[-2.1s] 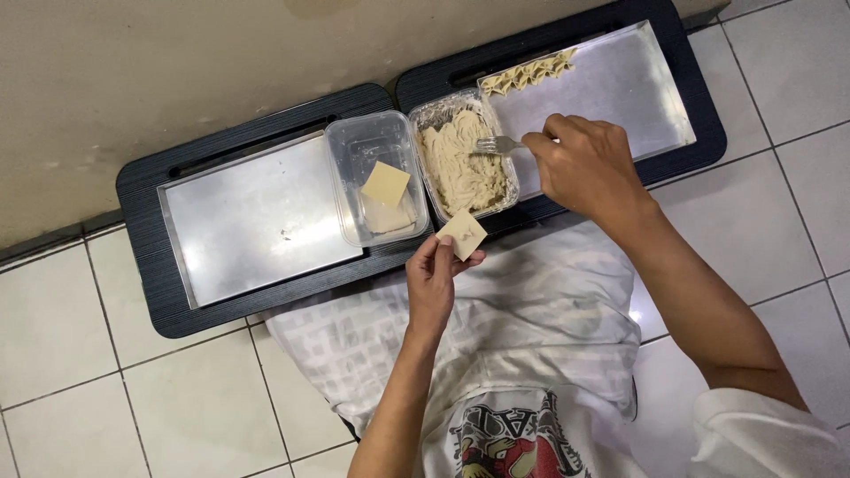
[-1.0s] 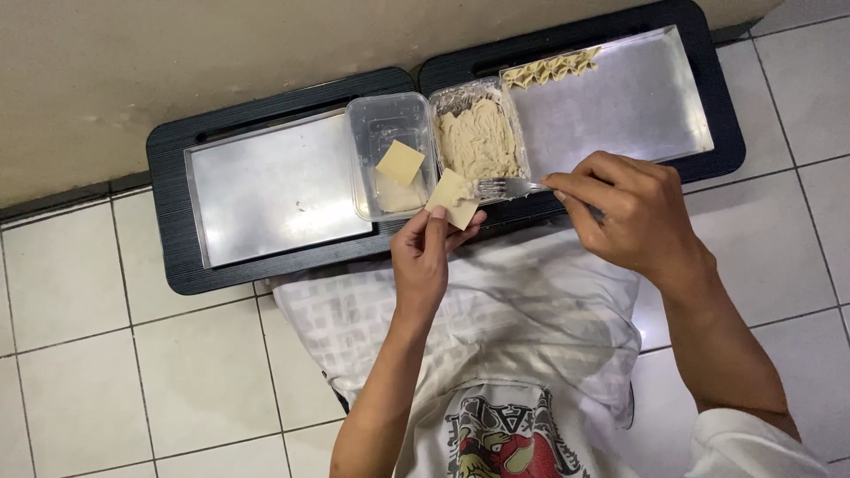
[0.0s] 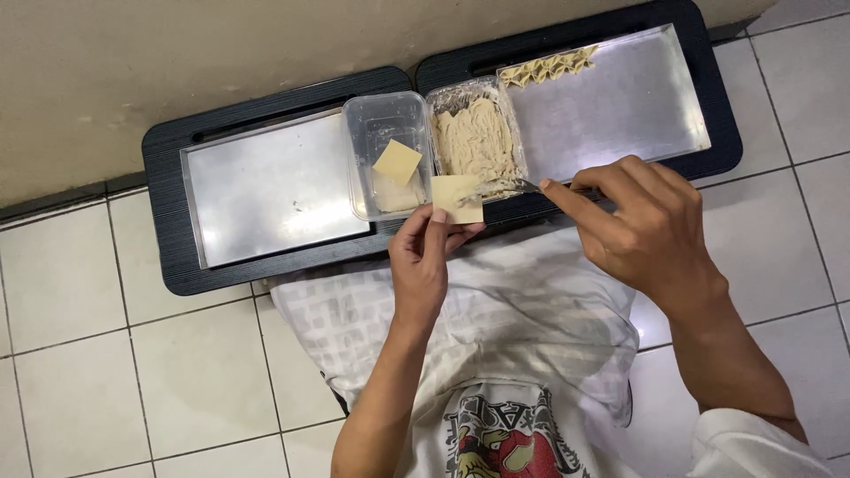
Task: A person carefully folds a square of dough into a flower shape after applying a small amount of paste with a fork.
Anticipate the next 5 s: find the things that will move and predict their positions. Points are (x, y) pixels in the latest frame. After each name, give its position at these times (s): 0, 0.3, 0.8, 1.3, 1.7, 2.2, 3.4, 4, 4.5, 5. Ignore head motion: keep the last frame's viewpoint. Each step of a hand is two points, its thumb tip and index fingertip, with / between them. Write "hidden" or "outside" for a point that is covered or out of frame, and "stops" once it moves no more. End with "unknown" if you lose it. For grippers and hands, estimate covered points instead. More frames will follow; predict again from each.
metal fork: (537, 187) (541, 191) (543, 203) (546, 202) (549, 195) (550, 197) (539, 196) (543, 196) stops
left hand: (441, 214)/(459, 210) (444, 215)/(461, 225) (439, 217)/(455, 239) (441, 218)/(466, 216) (439, 221)/(459, 207) (435, 218)/(446, 244) (433, 217)/(449, 240) (430, 218)/(448, 239) (436, 219)/(449, 244) (435, 218)/(445, 251)

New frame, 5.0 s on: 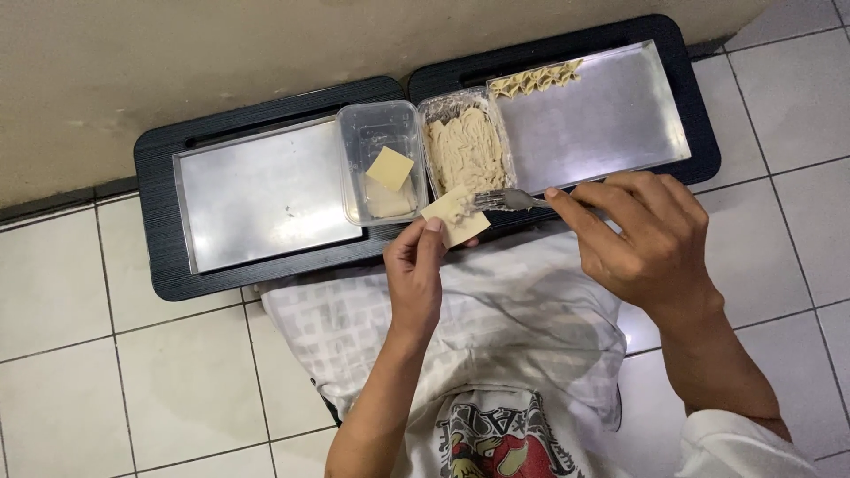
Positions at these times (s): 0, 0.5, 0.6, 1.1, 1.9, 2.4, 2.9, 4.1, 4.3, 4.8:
left hand: (434, 224)/(444, 256) (443, 227)/(463, 220) (447, 230)/(462, 213) (441, 223)/(463, 228) (435, 223)/(459, 232) (440, 229)/(463, 223) (437, 224)/(456, 242) (438, 226)/(466, 225) (433, 226)/(462, 225) (430, 229)/(459, 226)
right hand: (590, 198)/(556, 197) (593, 192)/(556, 189) (589, 192)/(556, 191) (598, 197)/(569, 197) (599, 194)/(563, 194) (607, 189)/(567, 189) (599, 194)/(561, 197) (595, 213)/(551, 199) (597, 207)/(549, 200) (599, 197)/(551, 195)

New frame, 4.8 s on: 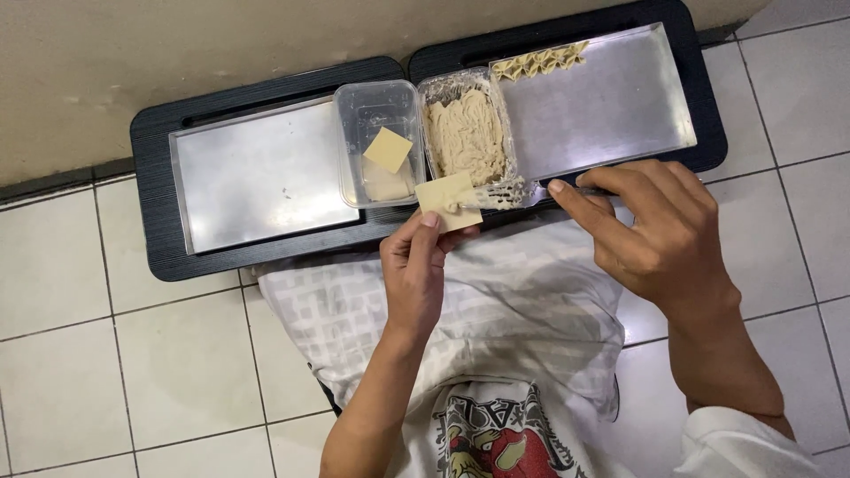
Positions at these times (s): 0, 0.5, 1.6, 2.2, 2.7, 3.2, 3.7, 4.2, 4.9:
metal fork: (545, 191) (548, 204) (543, 194) (555, 199) (574, 184) (564, 152) (532, 130) (546, 124) (535, 172)
left hand: (431, 219)/(461, 216) (447, 222)/(473, 221) (444, 221)/(472, 219) (431, 214)/(463, 218) (425, 211)/(452, 208) (420, 209)/(437, 196) (427, 210)/(445, 203) (422, 213)/(439, 206) (415, 198)/(433, 224)
right hand: (606, 188)/(557, 186) (612, 187)/(564, 189) (613, 200)/(562, 191) (597, 193)/(569, 197) (617, 174)/(595, 176) (578, 147)/(566, 152) (541, 128)/(528, 134) (555, 120)/(550, 129) (562, 173)/(545, 165)

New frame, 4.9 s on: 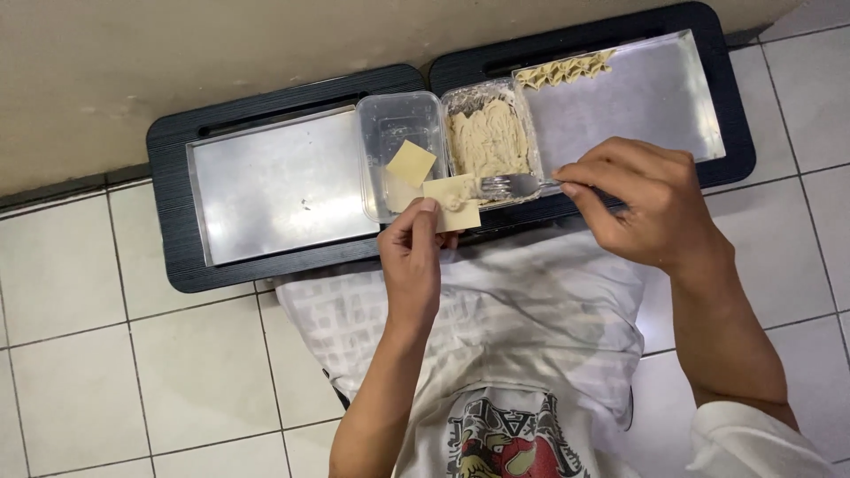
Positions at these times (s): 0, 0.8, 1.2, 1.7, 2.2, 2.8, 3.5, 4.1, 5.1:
metal fork: (550, 183) (548, 192) (547, 196) (552, 196) (552, 190) (545, 192) (549, 202) stops
left hand: (431, 207)/(448, 233) (428, 211)/(447, 244) (428, 211)/(448, 240) (434, 212)/(443, 244) (439, 213)/(465, 222) (430, 214)/(458, 215) (437, 217)/(463, 208) (442, 223)/(462, 214) (440, 222)/(466, 216)
right hand: (576, 184)/(560, 176) (578, 180)/(570, 197) (591, 178)/(571, 189) (603, 191)/(566, 191) (605, 186)/(569, 181) (598, 197)/(557, 188) (594, 182)/(570, 196) (596, 190)/(565, 193) (605, 185)/(569, 191)

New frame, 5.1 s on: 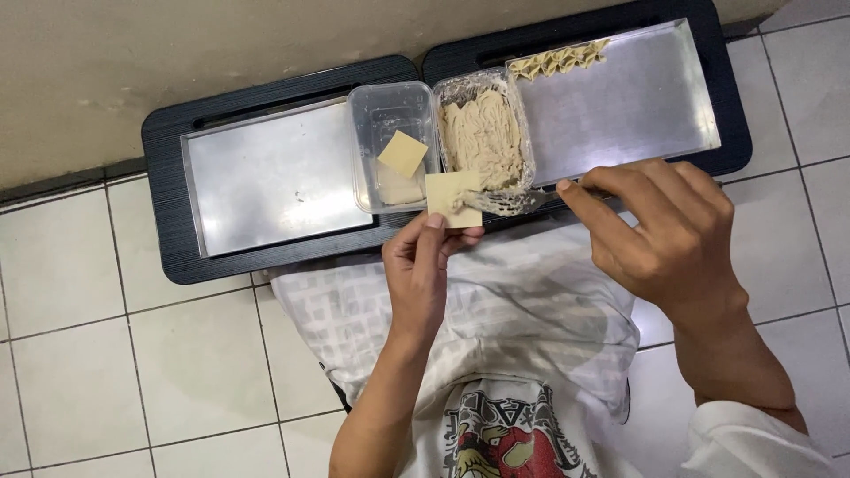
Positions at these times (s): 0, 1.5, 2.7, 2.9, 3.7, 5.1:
metal fork: (550, 195) (530, 160) (542, 171) stops
square dough wrapper: (454, 200) (439, 212) (466, 234) (475, 237) (485, 224) (491, 217)
left hand: (436, 220)/(462, 214) (420, 221)/(438, 212) (448, 223)/(467, 237) (460, 224)/(473, 253) (496, 242)/(491, 229) (492, 227)/(495, 223)
right hand: (602, 182)/(566, 188) (543, 164)/(542, 166) (486, 236)/(484, 238) (487, 241)/(489, 243) (499, 227)/(500, 231) (507, 213)/(511, 211)

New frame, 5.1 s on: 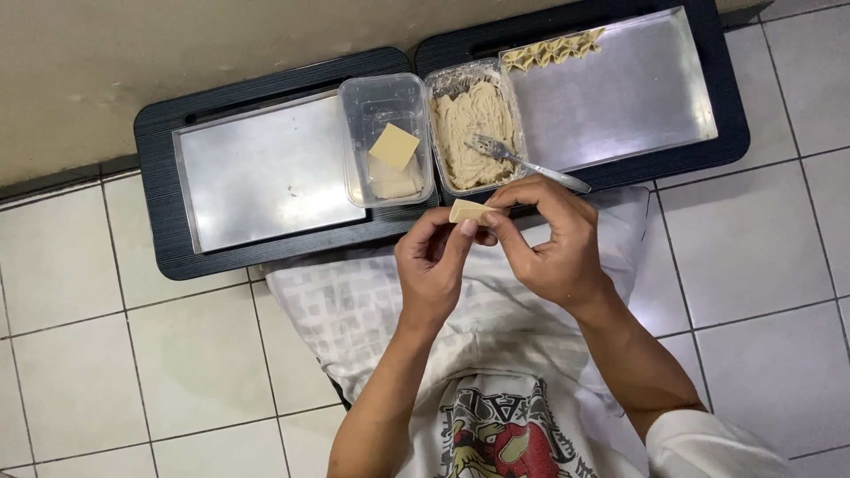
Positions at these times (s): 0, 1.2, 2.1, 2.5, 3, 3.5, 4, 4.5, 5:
square dough wrapper: (473, 212) (482, 214) (488, 215) (489, 216) (490, 214) (487, 215) (480, 212) (477, 209) (477, 203)
left hand: (474, 222)/(478, 218) (489, 221)/(485, 222) (481, 218)/(494, 224) (495, 220)/(497, 220) (497, 219)/(499, 221) (492, 219)/(492, 218) (489, 213)/(493, 215) (500, 212)/(502, 214) (500, 210)/(501, 215)
right hand: (488, 208)/(491, 207) (505, 209)/(502, 204) (508, 204)/(507, 200) (503, 206)/(505, 200) (506, 203)/(502, 195) (505, 202)/(501, 194) (495, 199)/(496, 190) (496, 194)/(497, 187) (491, 191)/(492, 185)

